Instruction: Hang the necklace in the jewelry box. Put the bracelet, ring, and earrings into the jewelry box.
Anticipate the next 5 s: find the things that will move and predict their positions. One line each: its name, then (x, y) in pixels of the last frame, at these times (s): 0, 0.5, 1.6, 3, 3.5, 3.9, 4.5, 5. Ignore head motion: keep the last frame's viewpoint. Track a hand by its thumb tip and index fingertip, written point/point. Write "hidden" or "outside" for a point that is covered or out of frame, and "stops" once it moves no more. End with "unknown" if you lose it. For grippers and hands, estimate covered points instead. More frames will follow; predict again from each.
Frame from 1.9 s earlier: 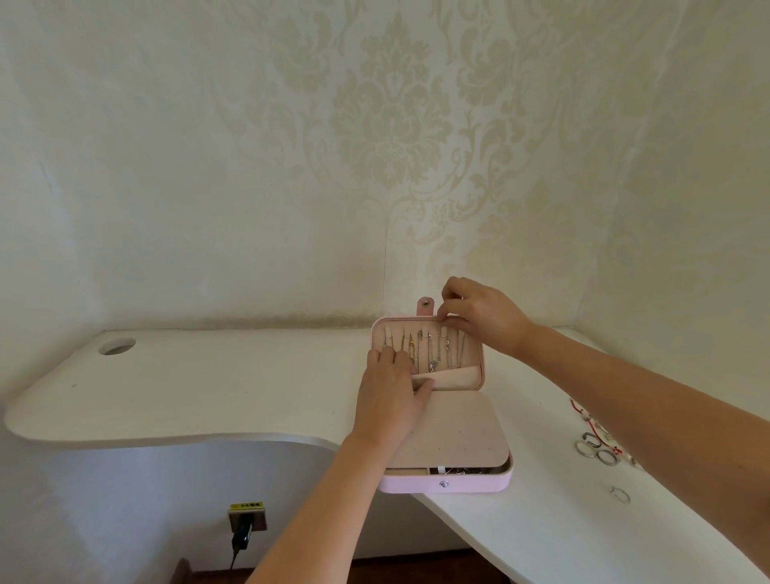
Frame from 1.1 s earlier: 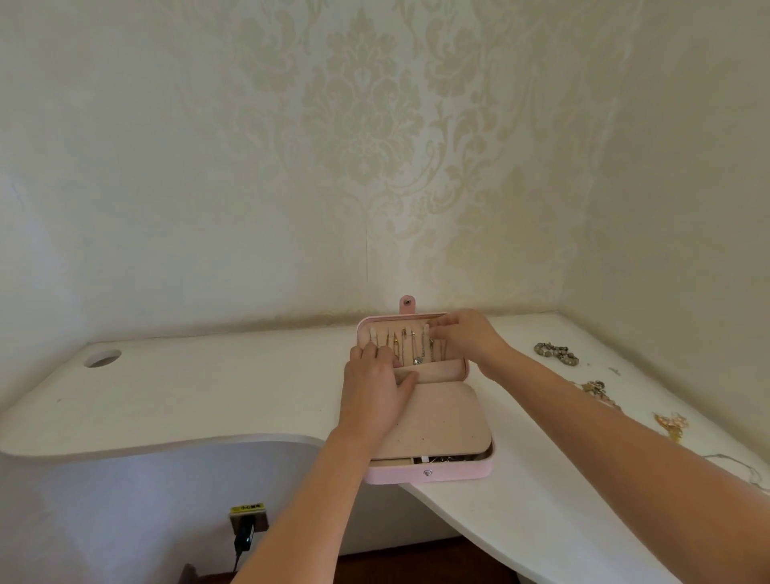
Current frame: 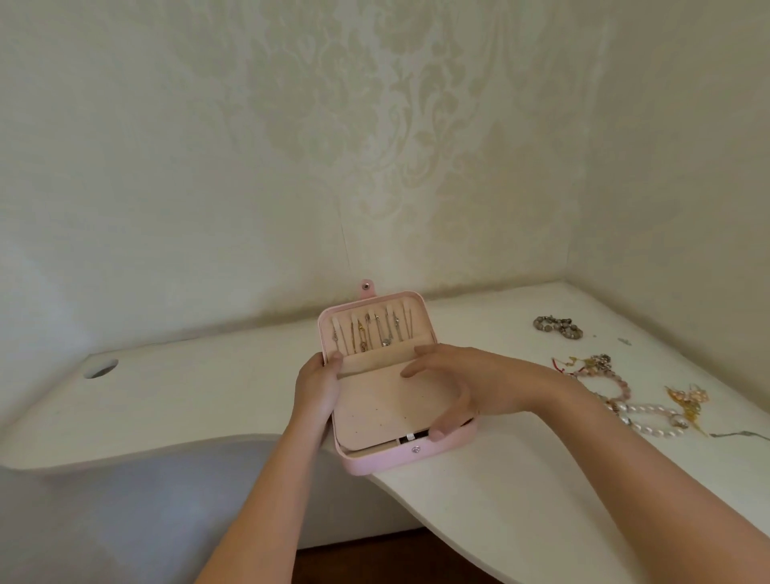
pink jewelry box: (392, 388) (390, 400) (429, 419) (445, 436) stops
dark metallic beaded bracelet: (557, 326) (557, 326) (551, 325) (425, 378) (465, 403) stops
white pearl bracelet: (650, 419) (650, 419) (650, 419) (650, 419) (650, 419) (650, 419) (643, 417) (583, 343)
left hand: (334, 356)/(348, 358) (329, 354)/(339, 358) (367, 356)/(370, 359) (444, 413)/(426, 398) (446, 399)/(443, 400) (438, 396)/(432, 406) (446, 419)/(433, 421) (452, 389)/(435, 388)
right hand: (429, 432)/(399, 369) (425, 434)/(397, 376) (570, 340)/(566, 342) (428, 354)/(418, 352) (462, 397)/(460, 387) (481, 394)/(463, 390) (635, 449)/(651, 430) (570, 334)/(568, 322)

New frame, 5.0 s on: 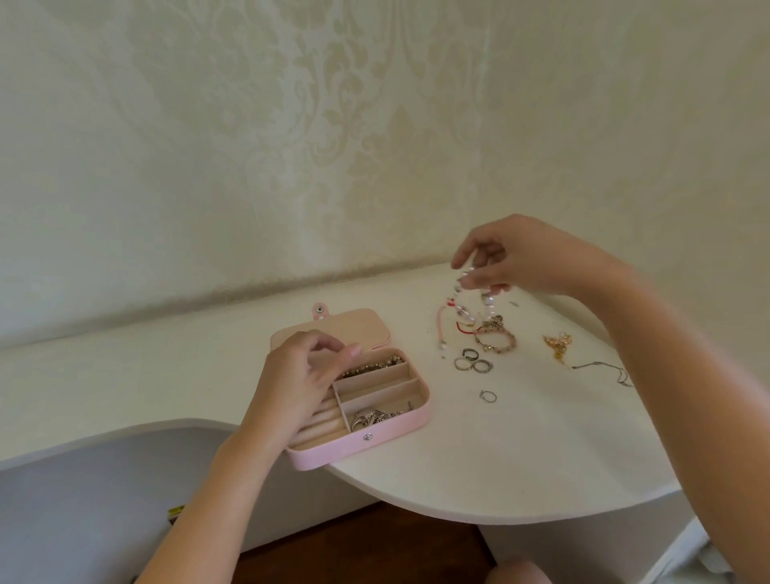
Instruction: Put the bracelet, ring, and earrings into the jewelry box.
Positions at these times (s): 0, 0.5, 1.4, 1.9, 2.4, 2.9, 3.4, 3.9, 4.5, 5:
white pearl bracelet: (473, 297) (370, 363) (377, 384) (391, 381) (381, 384) stops
thin chain bracelet: (492, 323) (492, 323) (492, 323) (492, 323) (497, 326) (495, 328) (337, 339) (360, 341) hidden hidden
left hand: (361, 348)/(346, 351) (357, 364)/(356, 346) (353, 377)/(369, 378) (378, 371)/(391, 378) (365, 345)/(377, 352) (353, 338)/(369, 342) (326, 304)/(365, 327) (350, 342)/(354, 331) (372, 367)/(368, 368) (374, 374)/(377, 387)
right hand: (458, 287)/(457, 276) (383, 354)/(379, 345) (389, 364)/(385, 365) (518, 301)/(509, 301) (503, 325)/(501, 324) (506, 326)/(500, 318) (359, 323)/(349, 311) (380, 345)/(376, 333) (475, 320)/(479, 314) (481, 302)/(474, 300)

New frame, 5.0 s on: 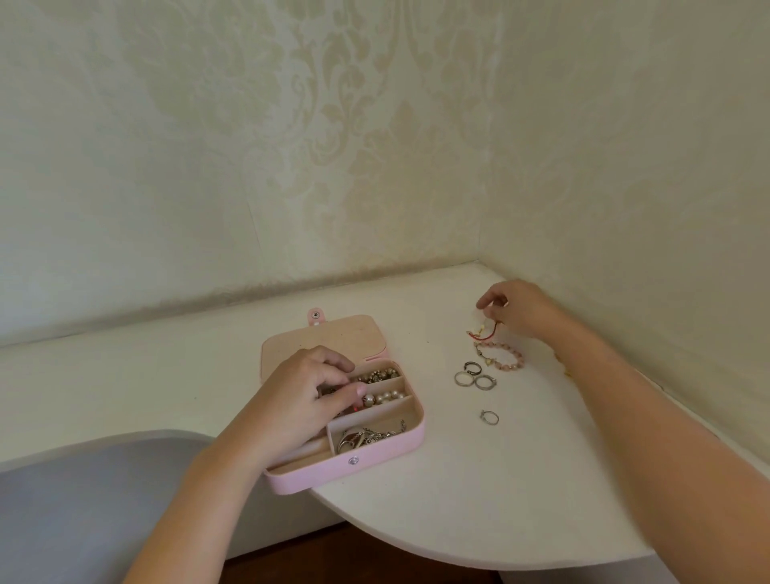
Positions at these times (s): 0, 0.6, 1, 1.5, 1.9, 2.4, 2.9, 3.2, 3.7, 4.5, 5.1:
red string bracelet: (484, 332) (363, 339) (370, 381) (366, 395) (347, 399) (351, 403) stops
pink beaded bracelet: (499, 355) (499, 355) (499, 355) (499, 355) (499, 355) (499, 355) (499, 355) (493, 356) (471, 313) (365, 375) (368, 372)
left hand: (365, 389)/(367, 403) (379, 370)/(361, 346) (357, 390)/(364, 390) (373, 389)/(389, 376) (349, 400)/(366, 383) (356, 403)/(358, 424) (346, 390)/(347, 411) (325, 395)/(342, 403) (322, 354)/(340, 348) (337, 371)/(350, 378) (339, 374)/(345, 390)
right hand: (487, 311)/(479, 309) (367, 329)/(367, 312) (391, 377)/(389, 361) (388, 390)/(394, 394) (460, 329)/(454, 331) (587, 357)/(568, 348) (576, 354)/(564, 346) (506, 377)/(508, 366) (462, 287)/(456, 289) (375, 365)/(368, 359) (507, 362)/(492, 359)

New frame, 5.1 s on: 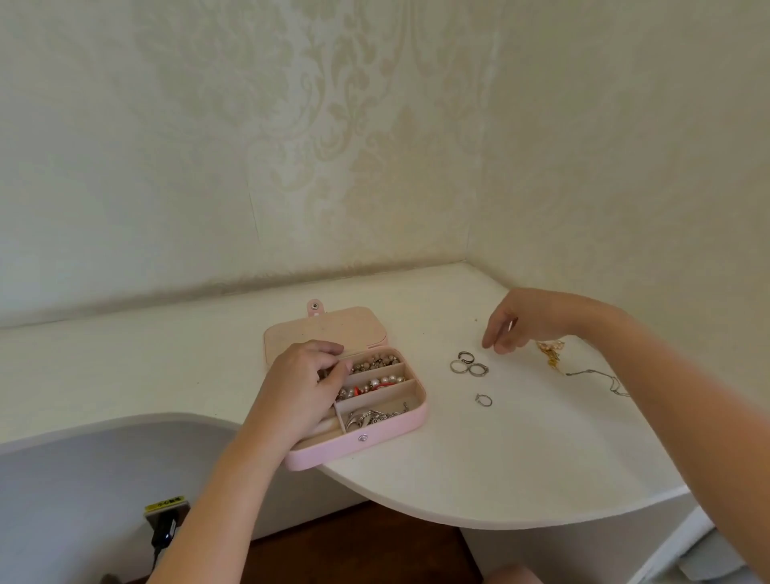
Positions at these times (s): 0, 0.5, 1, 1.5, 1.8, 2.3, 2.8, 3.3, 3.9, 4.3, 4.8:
thin silver ring: (458, 366) (459, 366) (421, 325) (308, 343) (318, 347) (311, 342) (313, 353) (319, 344) (313, 371) (318, 372) (320, 371)
left hand: (346, 359)/(350, 375) (332, 329)/(350, 339) (295, 344)/(304, 338) (320, 358)/(320, 353) (313, 355)/(313, 347) (308, 353)/(310, 349) (312, 349)/(321, 357) (326, 338)/(325, 344) (321, 366)/(315, 366) (326, 371)/(322, 368) (333, 359)/(324, 354)
right hand: (498, 351)/(485, 348) (465, 381)/(460, 368) (423, 330)/(426, 337) (314, 337)/(318, 346) (321, 335)/(322, 344) (317, 344)/(306, 339) (319, 362)/(324, 355) (319, 346)/(321, 345) (363, 329)/(362, 340) (409, 316)/(404, 322) (467, 370)/(467, 353)

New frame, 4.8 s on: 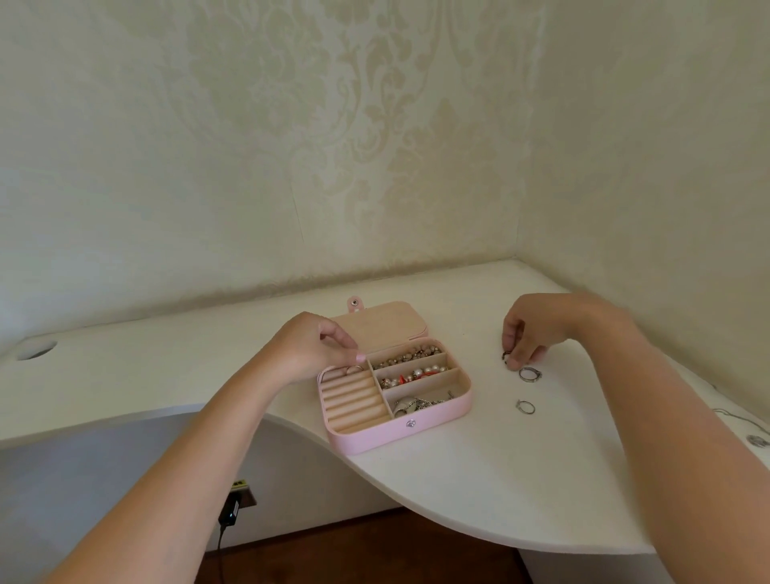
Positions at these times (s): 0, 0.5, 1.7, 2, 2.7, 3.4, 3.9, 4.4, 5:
dark ring: (509, 358) (398, 316) (338, 377) stops
wide silver ring: (529, 374) hidden (522, 373) (519, 366) (456, 332) (422, 307) (360, 358) (361, 384) (367, 383)
slender silver ring: (526, 407) (526, 407) (526, 407) (526, 407) (526, 407) (526, 407) (528, 409) (520, 408) (505, 377)
left hand: (366, 357)/(358, 352) (393, 324)/(396, 315) (345, 375)/(340, 382) (348, 379)/(345, 382) (361, 375)/(348, 369) (430, 315)/(422, 315) (370, 361)/(358, 359) (371, 384)/(362, 382) (380, 375)/(372, 381)
right hand: (509, 373)/(510, 356) (395, 332)/(399, 325) (532, 394)/(527, 375) (525, 382)/(521, 356) (456, 339)/(454, 329) (421, 321)/(422, 319) (520, 417)/(519, 385) (519, 414)/(513, 400) (508, 381)/(496, 370)

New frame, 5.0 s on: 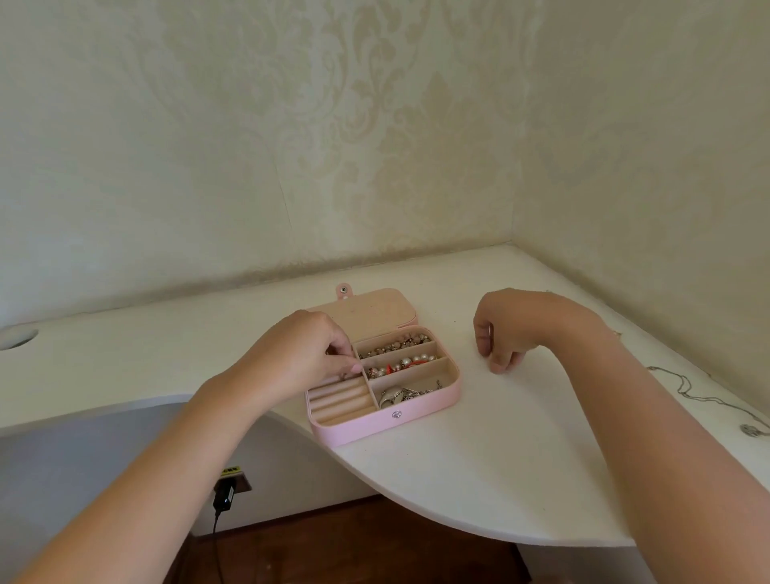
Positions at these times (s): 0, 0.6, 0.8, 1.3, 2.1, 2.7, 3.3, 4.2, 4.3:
slender silver ring: (494, 366) (464, 321) (424, 302) (370, 307) (331, 383) (329, 386) (333, 388) hidden hidden
gold earrings: (609, 342) (609, 342) (609, 342) (609, 342) (609, 342) (609, 342) (609, 342) (543, 388) (525, 392)
left hand: (365, 365)/(357, 371) (356, 360)/(355, 375) (354, 365)/(353, 370) (381, 317)/(371, 311) (328, 407)/(329, 400) (328, 398)/(330, 398) (342, 391)/(336, 401) (359, 376)/(377, 370) (395, 383)/(414, 378)
right hand: (498, 371)/(486, 359) (466, 321)/(454, 305) (423, 307)/(425, 287) (377, 313)/(408, 296) (410, 319)/(401, 318) (409, 322)/(400, 323) (414, 323)/(405, 324) (540, 372)/(552, 374) (536, 372)/(538, 376)

